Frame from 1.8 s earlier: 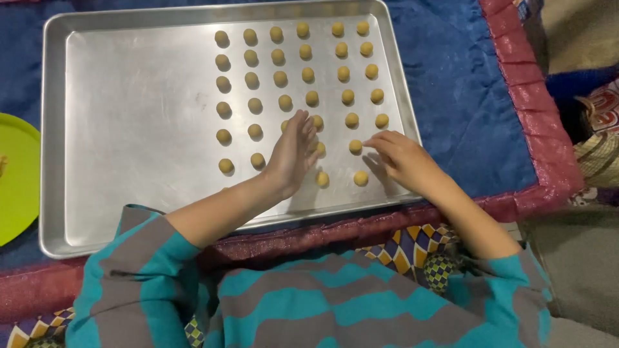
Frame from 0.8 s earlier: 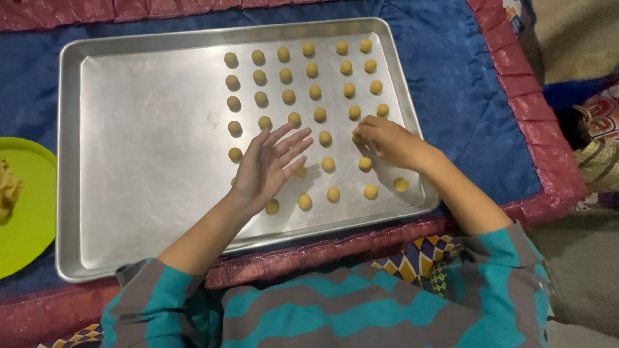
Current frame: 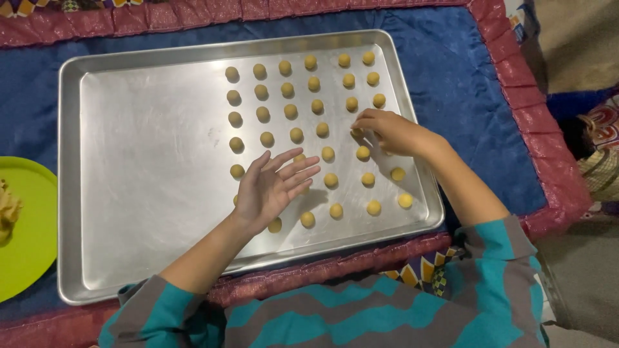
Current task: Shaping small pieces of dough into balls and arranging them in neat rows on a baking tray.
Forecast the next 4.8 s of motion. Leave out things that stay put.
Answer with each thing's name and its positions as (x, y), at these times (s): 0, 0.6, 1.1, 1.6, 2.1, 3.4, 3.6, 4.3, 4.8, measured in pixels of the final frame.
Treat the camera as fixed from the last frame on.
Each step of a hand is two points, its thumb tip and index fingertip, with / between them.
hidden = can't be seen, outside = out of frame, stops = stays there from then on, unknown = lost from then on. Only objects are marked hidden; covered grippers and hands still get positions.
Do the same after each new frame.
left hand: (265, 149)/(301, 148) (268, 152)/(305, 152) (267, 156)/(302, 155) (268, 160)/(302, 158) stops
right hand: (381, 136)/(355, 129) (377, 114)/(351, 107) (374, 93)/(349, 86) (352, 76)/(344, 68) (328, 65)/(306, 63) (325, 66)/(316, 57) (329, 64)/(325, 65) (326, 86)/(312, 84) (331, 86)/(319, 85)

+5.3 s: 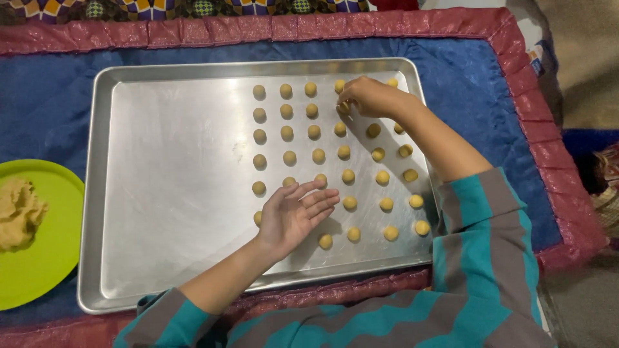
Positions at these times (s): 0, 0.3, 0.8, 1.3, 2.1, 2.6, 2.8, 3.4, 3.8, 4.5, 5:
right hand: (353, 103)/(340, 104) (346, 114)/(341, 115) (349, 132)/(343, 127) (368, 100)/(355, 93) (346, 134)/(343, 125) (347, 157)/(342, 147) (349, 155)/(346, 150) (361, 154)/(351, 149) (363, 151)/(355, 149) (357, 182)/(350, 173) (389, 160)/(374, 136)

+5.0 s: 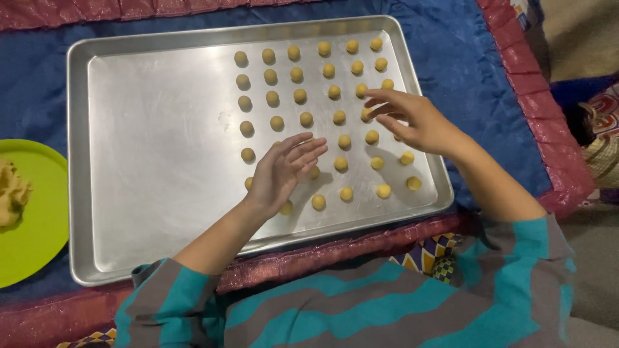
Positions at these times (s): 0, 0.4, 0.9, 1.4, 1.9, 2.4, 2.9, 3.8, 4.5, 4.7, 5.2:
left hand: (288, 139)/(313, 133) (332, 149)/(343, 134) (335, 146)/(352, 132) (328, 165)/(340, 153) (337, 172)/(348, 158) (328, 198)/(338, 183) (336, 199)/(345, 189) (326, 132)/(326, 137) (320, 63)/(314, 73) (322, 69)/(319, 79) (323, 72)/(318, 81)
right hand: (380, 117)/(363, 94) (383, 138)/(379, 125) (377, 139)/(370, 124) (380, 172)/(374, 158) (376, 174)/(376, 158) (382, 197)/(385, 185) (384, 198)/(382, 184) (352, 144)/(347, 132) (354, 69)/(347, 70) (346, 70)/(339, 78) (368, 64)/(357, 68)

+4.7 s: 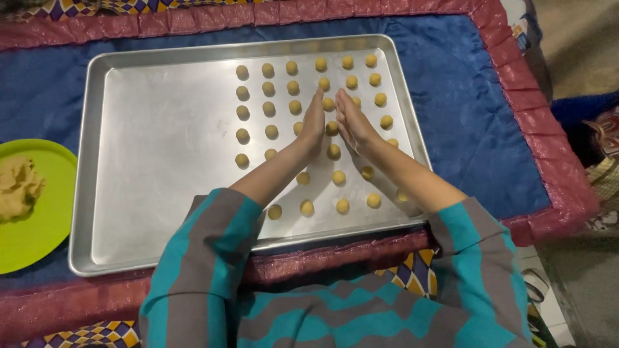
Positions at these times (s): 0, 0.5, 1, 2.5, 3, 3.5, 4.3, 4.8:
small yellow dough ball: (291, 68) (291, 68) (291, 68) (298, 57) (302, 56) stops
small yellow dough ball: (293, 87) (293, 87) (293, 87) (293, 87) (293, 87) (302, 76) stops
left hand: (319, 84)/(318, 93) (318, 88)/(317, 95) (329, 161)/(324, 160) (293, 65)/(300, 52) (299, 60)/(301, 57) (297, 82)/(302, 66) (304, 78)/(308, 66) (296, 77)/(311, 64)
right hand: (343, 85)/(338, 93) (363, 81)/(354, 84) (352, 170)/(348, 154) (435, 106)/(423, 89) (432, 109)/(420, 94) stops

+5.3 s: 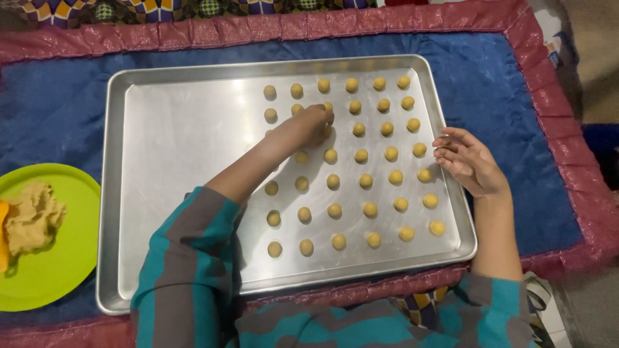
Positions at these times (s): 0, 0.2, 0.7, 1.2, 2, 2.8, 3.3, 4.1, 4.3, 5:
left hand: (323, 133)/(328, 126) (323, 134)/(331, 126) (310, 123)/(325, 110) (325, 134)/(337, 133) (325, 109)/(328, 104) (328, 134)/(334, 124) (326, 163)/(335, 153) (325, 185)/(337, 169) (327, 185)/(337, 174) (325, 223)/(339, 199)

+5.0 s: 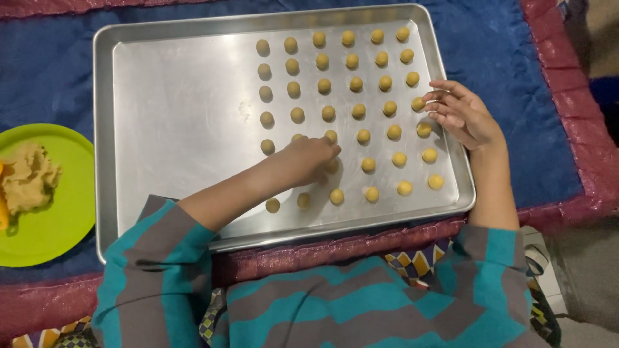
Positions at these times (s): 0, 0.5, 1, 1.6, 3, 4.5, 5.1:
left hand: (318, 180)/(332, 157) (322, 171)/(335, 158) (336, 190)/(341, 191) (267, 79)/(268, 64) (288, 53)/(293, 33) (289, 69)/(293, 61) (284, 69)/(293, 57)
right hand: (450, 99)/(434, 83) (448, 95)/(432, 80) (443, 96)/(431, 80) (439, 81)/(433, 59) (350, 184)/(330, 175) (345, 161)/(336, 154) (346, 161)/(337, 155)

